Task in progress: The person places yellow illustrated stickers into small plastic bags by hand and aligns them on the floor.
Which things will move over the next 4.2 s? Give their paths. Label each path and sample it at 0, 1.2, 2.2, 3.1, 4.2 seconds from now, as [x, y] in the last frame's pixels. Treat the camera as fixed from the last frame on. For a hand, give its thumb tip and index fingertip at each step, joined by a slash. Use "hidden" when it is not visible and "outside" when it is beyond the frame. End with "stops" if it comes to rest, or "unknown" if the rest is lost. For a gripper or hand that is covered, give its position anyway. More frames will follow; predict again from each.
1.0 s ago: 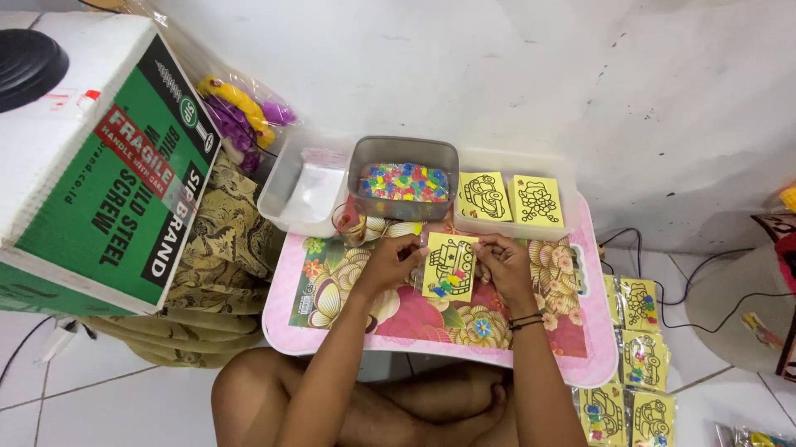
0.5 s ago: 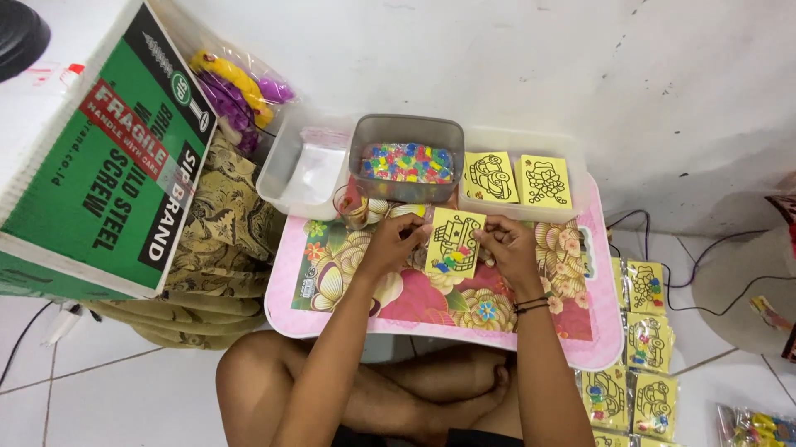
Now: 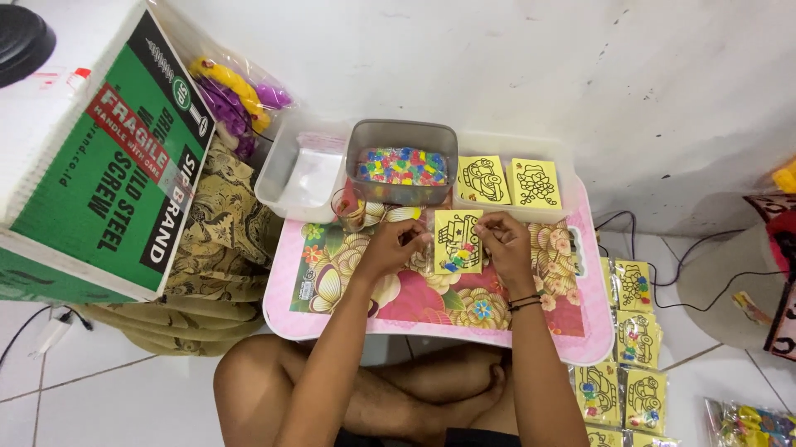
yellow illustrated sticker in a small plastic bag: [456, 242] [626, 304] [641, 321] [630, 311] [648, 323]
left hand: [425, 240]/[424, 243] [432, 232]/[431, 239] [419, 227]/[421, 232] [419, 224]/[421, 231] [423, 229]/[424, 237]
right hand: [476, 227]/[481, 223] [659, 294]/[653, 282] [676, 312]/[663, 299] [660, 312]/[653, 294] [580, 324]/[585, 310]

